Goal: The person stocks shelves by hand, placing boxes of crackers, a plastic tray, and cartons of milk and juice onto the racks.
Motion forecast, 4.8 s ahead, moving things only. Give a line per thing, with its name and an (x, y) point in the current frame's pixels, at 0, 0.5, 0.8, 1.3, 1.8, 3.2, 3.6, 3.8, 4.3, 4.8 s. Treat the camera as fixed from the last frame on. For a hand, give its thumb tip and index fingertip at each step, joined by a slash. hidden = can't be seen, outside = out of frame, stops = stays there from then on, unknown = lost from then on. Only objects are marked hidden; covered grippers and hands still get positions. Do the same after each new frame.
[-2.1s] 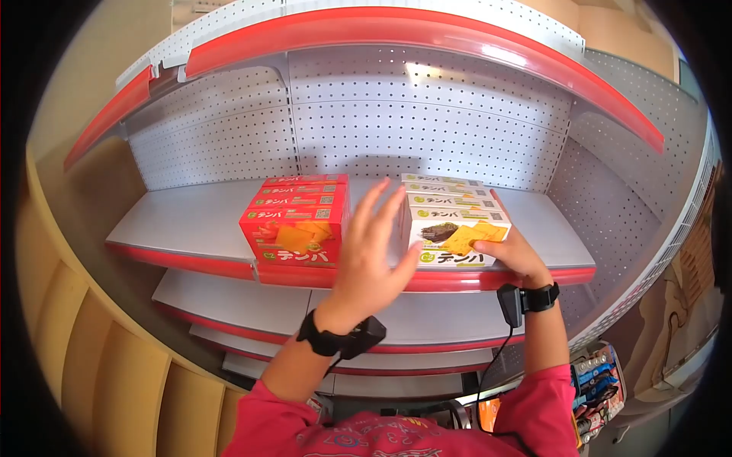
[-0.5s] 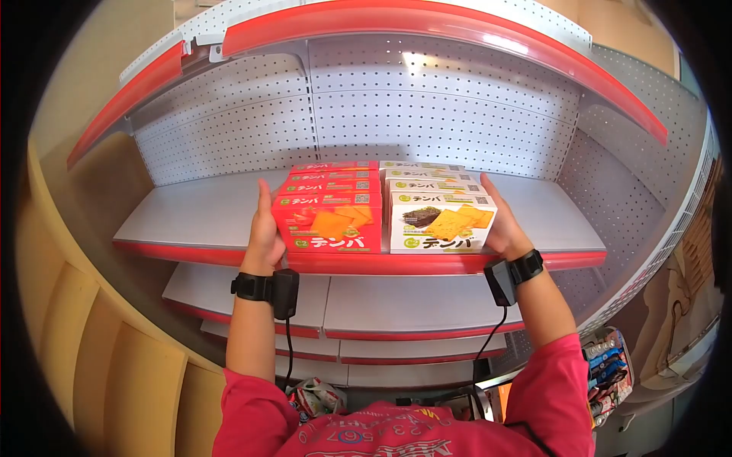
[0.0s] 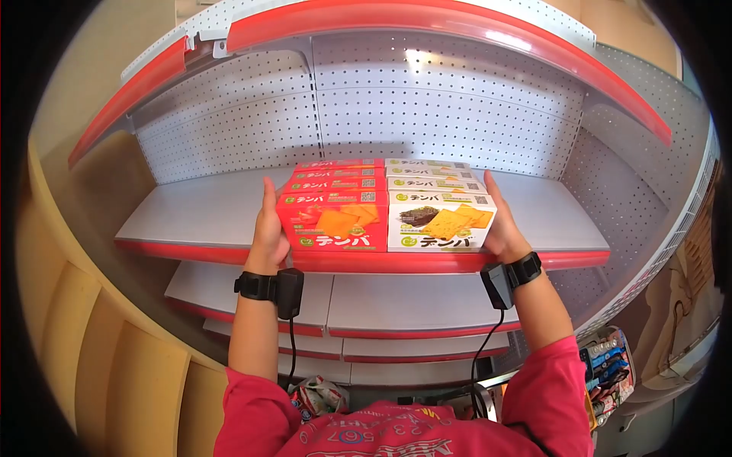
left hand: (265, 179)/(302, 181) (265, 178)/(300, 182) (264, 178)/(297, 182) (265, 180)/(299, 182) (261, 183)/(286, 175) (283, 351)/(289, 351) (310, 374)/(314, 372) (335, 393)/(340, 391) (462, 451)/(465, 448) outside
right hand: (488, 172)/(453, 180) (488, 173)/(451, 181) (488, 174)/(453, 180) (487, 175)/(454, 178) (491, 173)/(456, 178) (452, 360)/(456, 365) (453, 383)/(457, 387) (484, 401)/(487, 404) (539, 453)/(551, 441) (558, 447)/(558, 448)

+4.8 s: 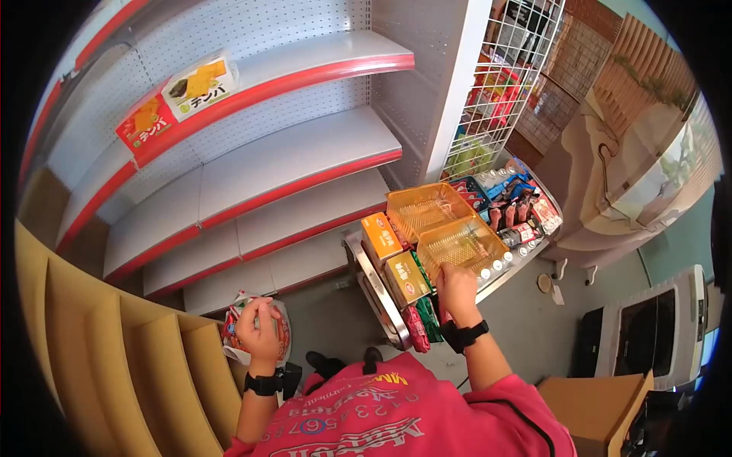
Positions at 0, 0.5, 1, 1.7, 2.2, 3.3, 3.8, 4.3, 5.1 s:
orange two-compartment plastic tray: (447, 234) (339, 218) (290, 255) (290, 268) (292, 268) (219, 172) (228, 173) stops
left hand: (262, 304)/(269, 301) (255, 311)/(245, 299) (250, 318)/(253, 308) (241, 320)/(246, 312) (246, 328)/(248, 316) (186, 206)/(190, 207) (194, 200)/(198, 202) (193, 202)/(198, 205) (185, 210)/(178, 206)
right hand: (443, 272)/(445, 273) (397, 277)/(389, 269) (375, 284)/(361, 279) (366, 278)/(374, 268) (366, 263)/(372, 254) (315, 229)/(323, 227) (301, 217)/(310, 217) (287, 216)/(297, 216) (313, 240)/(324, 240)

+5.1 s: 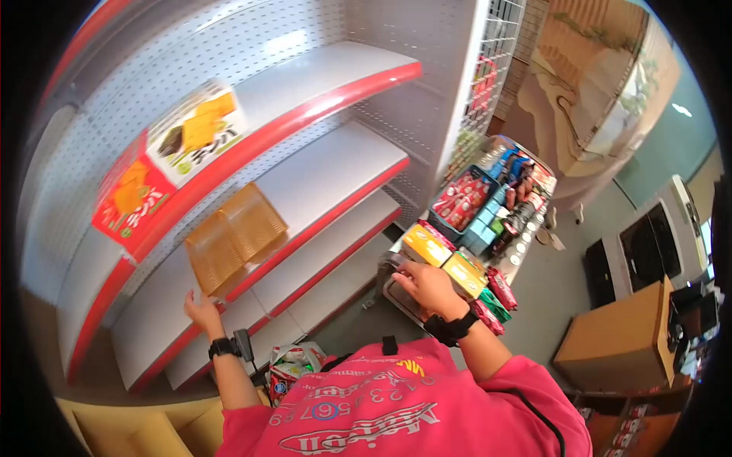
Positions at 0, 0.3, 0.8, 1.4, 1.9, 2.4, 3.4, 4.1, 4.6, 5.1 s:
left hand: (201, 292)/(190, 290) (275, 304)/(274, 301) (361, 302)/(362, 298) (371, 344)/(369, 341) (370, 353)/(367, 349) (363, 347)/(360, 343) (368, 340)/(367, 337) (370, 342)/(369, 338) (372, 338)/(372, 334) (365, 349)/(363, 345)
right hand: (397, 277)/(403, 273) (442, 284)/(446, 279) (519, 276)/(520, 274) (524, 259)/(524, 258) (514, 256)/(515, 255) (515, 252)/(515, 251) (509, 280)/(515, 279) (502, 292)/(505, 286) (501, 283)/(508, 277) (472, 299)/(478, 267)

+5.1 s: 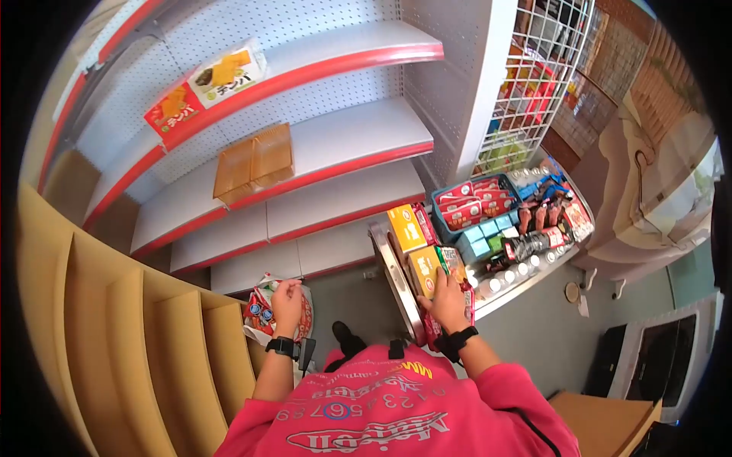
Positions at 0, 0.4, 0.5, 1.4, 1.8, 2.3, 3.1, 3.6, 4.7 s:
left hand: (296, 286)/(298, 283) (294, 285)/(296, 283) (294, 285)/(296, 283) (297, 281)/(299, 279) (300, 279)/(302, 278) (303, 280)/(305, 279) (300, 286)/(302, 282) (266, 338)/(267, 335) outside

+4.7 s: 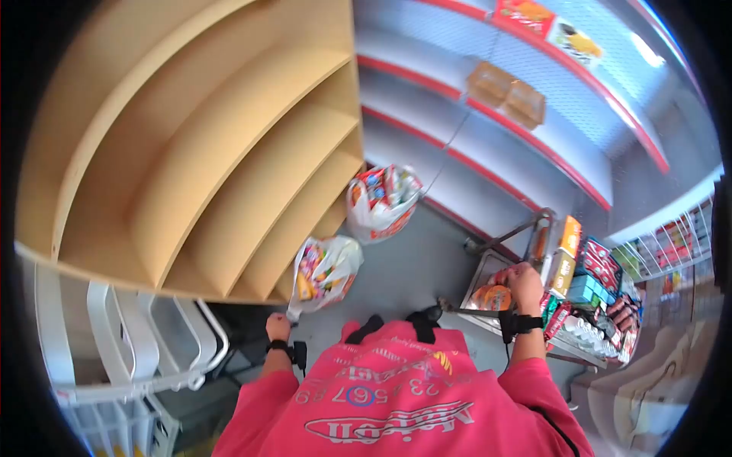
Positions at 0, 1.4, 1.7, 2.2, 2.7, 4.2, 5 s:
left hand: (283, 316)/(285, 317) (313, 283)/(312, 285) (348, 279)/(347, 283) (403, 280)/(399, 280) (418, 308)/(411, 314) (405, 300)/(399, 301) (404, 275)/(399, 277)
right hand: (511, 270)/(518, 270) (540, 328)/(547, 331) (563, 338)/(568, 340) (593, 320)/(595, 322) (592, 306)/(594, 307) (592, 289)/(595, 279) (577, 303)/(583, 285)

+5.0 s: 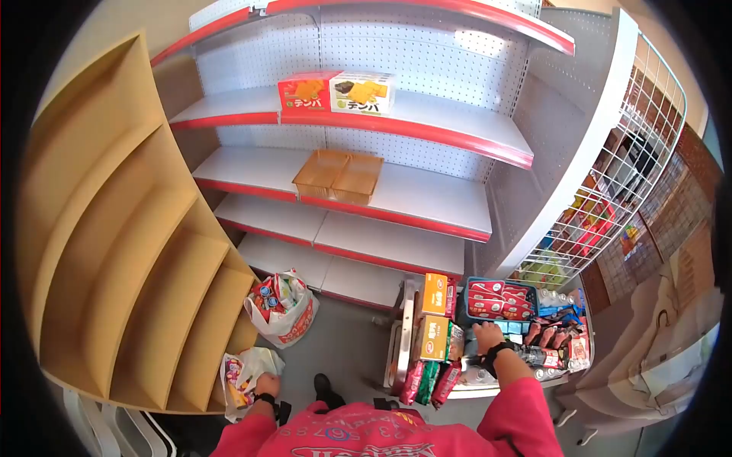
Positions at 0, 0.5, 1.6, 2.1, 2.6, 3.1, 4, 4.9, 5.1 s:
pack of light blue milk cartons: (494, 334) (497, 314) (423, 88) (410, 90) stops
left hand: (275, 377)/(275, 379) (241, 329)/(241, 333) (260, 275)/(258, 280) (260, 279)/(258, 280) (266, 266)/(264, 272) (269, 277)/(264, 279) (253, 283)/(252, 292) (298, 303)/(296, 308) (300, 308)/(300, 311)
right hand: (479, 351)/(478, 331) (495, 324)/(515, 296) (415, 77)/(430, 59) (402, 78)/(420, 60) (400, 103)/(415, 84) (400, 104)/(413, 86) (466, 228)/(470, 227) (476, 382)/(484, 387) (483, 364)/(491, 379)

